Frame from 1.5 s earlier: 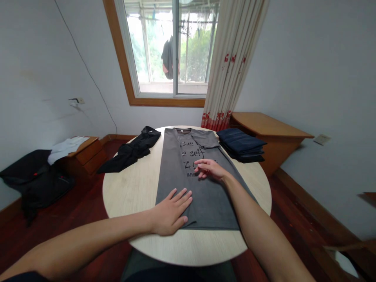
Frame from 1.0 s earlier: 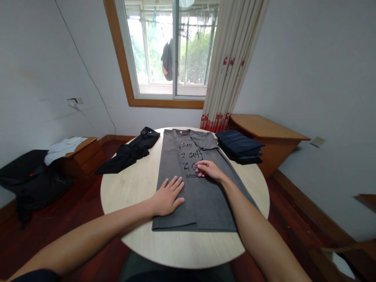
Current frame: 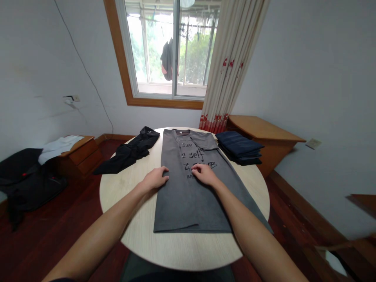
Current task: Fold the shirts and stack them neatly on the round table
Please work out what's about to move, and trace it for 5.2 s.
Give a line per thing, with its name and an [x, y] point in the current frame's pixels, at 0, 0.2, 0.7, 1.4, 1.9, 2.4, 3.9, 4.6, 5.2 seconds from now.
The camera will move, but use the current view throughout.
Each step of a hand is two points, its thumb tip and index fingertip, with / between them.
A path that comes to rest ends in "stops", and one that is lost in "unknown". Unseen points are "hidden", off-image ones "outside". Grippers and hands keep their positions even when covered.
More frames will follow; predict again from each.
gray printed T-shirt: [194, 179] [193, 179] [196, 178] [188, 176] [187, 176] [187, 169] [186, 170] [186, 175] [186, 177]
left hand: [168, 177]/[167, 170] [164, 177]/[166, 173] [188, 199]/[188, 180] [197, 193]/[203, 183] [204, 206]/[205, 201] [207, 206]/[206, 203] [201, 208]/[195, 210] [162, 184]/[171, 182] [161, 193]/[170, 196]
right hand: [193, 171]/[191, 171] [192, 174]/[190, 173] [235, 180]/[238, 177] [208, 189]/[204, 187] [210, 141]/[209, 141] unknown

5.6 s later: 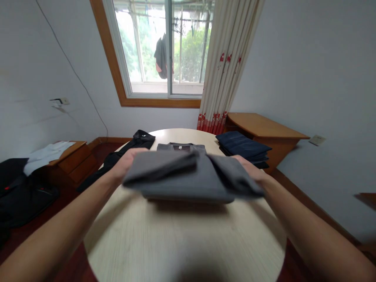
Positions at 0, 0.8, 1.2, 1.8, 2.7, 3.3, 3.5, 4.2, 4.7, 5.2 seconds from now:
gray printed T-shirt: [188, 176] [184, 180] [183, 208] [178, 204] [178, 206] [177, 204] [178, 205] [178, 206] [185, 178] [184, 180]
left hand: [154, 157]/[154, 157] [160, 206]/[154, 202] [164, 172]/[157, 180] [147, 155]/[148, 155] [151, 160]/[151, 159] [149, 159]/[142, 157] [148, 165]/[146, 157] [152, 172]/[144, 164] [157, 158]/[156, 151] [176, 199]/[177, 182]
right hand: [222, 163]/[219, 174] [213, 192]/[211, 186] [205, 173]/[205, 170] [202, 155]/[199, 151] [199, 161]/[195, 157] [200, 161]/[196, 156] [200, 163]/[195, 157] [197, 168]/[201, 160] [209, 158]/[208, 151] [189, 188]/[190, 174]

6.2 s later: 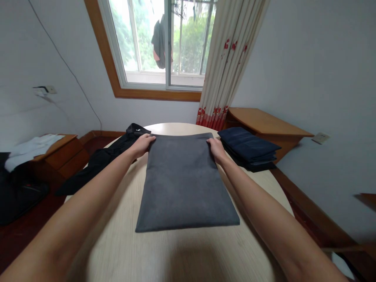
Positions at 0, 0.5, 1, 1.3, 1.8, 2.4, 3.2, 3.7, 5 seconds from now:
gray printed T-shirt: [184, 180] [183, 186] [184, 185] [184, 185] [184, 185] [181, 166] [179, 167] [178, 168] [178, 199]
left hand: [158, 139]/[155, 139] [166, 150]/[167, 142] [174, 158]/[172, 150] [170, 192]/[173, 177] [140, 216]/[155, 207] [147, 148]/[150, 153] [170, 162]/[170, 155] [165, 160]/[161, 152] [175, 172]/[172, 161]
right hand: [207, 140]/[206, 143] [194, 151]/[194, 143] [190, 157]/[192, 149] [196, 185]/[194, 170] [227, 206]/[213, 199] [212, 149]/[210, 153] [186, 160]/[186, 151] [191, 161]/[194, 153] [181, 188]/[185, 186]

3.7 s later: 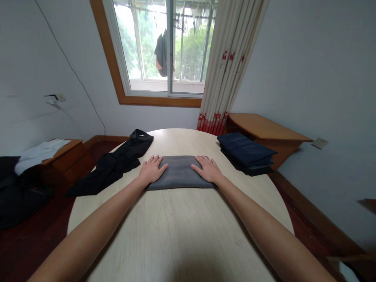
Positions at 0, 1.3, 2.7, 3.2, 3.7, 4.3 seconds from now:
gray printed T-shirt: [180, 172] [179, 201] [275, 144] [246, 141] [250, 150] [250, 150]
left hand: [168, 164]/[163, 157] [177, 175]/[174, 165] [265, 163]/[255, 154] [235, 177]/[230, 172] [135, 161]/[127, 152] [137, 166]/[137, 166]
right hand: [192, 165]/[195, 157] [182, 190]/[186, 188] [265, 103]/[269, 100] [232, 147]/[239, 146] [195, 178]/[197, 171] [196, 179]/[196, 173]

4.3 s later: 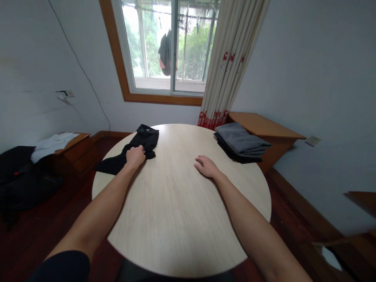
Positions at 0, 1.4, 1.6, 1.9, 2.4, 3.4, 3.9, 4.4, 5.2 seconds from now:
black polo shirt: [132, 152] [174, 202] [173, 203] [174, 204] [174, 203] [182, 182] [181, 182] [177, 174] [181, 216]
left hand: [145, 152]/[144, 152] [157, 155]/[155, 145] [164, 156]/[161, 146] [173, 156]/[172, 155] [167, 147]/[168, 149] [158, 161]/[154, 157] [163, 157]/[164, 158] [135, 142]/[135, 137] [175, 191]/[177, 191]
right hand: [195, 164]/[195, 160] [186, 175]/[179, 167] [185, 174]/[178, 169] [184, 173]/[178, 170] [186, 172]/[181, 169] [207, 162]/[208, 158] [201, 167]/[196, 153] [219, 152]/[217, 148] [194, 189]/[185, 182]

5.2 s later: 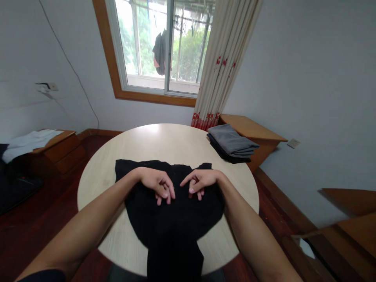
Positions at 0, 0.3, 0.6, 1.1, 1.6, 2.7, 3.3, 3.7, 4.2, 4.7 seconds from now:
black polo shirt: [175, 215] [174, 220] [174, 211] [173, 212] [173, 211] [173, 212] [173, 210] [172, 213] [173, 197] [174, 198]
left hand: [169, 191]/[170, 191] [163, 173]/[163, 169] [162, 157]/[161, 157] [163, 157]/[160, 161] [156, 162]/[158, 155] [158, 154]/[152, 161] [151, 149]/[153, 149] [149, 159]/[155, 160] [145, 134]/[145, 135] [144, 159]/[141, 158]
right hand: [187, 189]/[179, 181] [188, 177]/[185, 170] [194, 161]/[191, 159] [195, 160]/[195, 162] [200, 162]/[200, 159] [193, 164]/[197, 169] [201, 154]/[202, 155] [204, 159]/[200, 157] [205, 136]/[202, 134] [202, 160]/[202, 158]

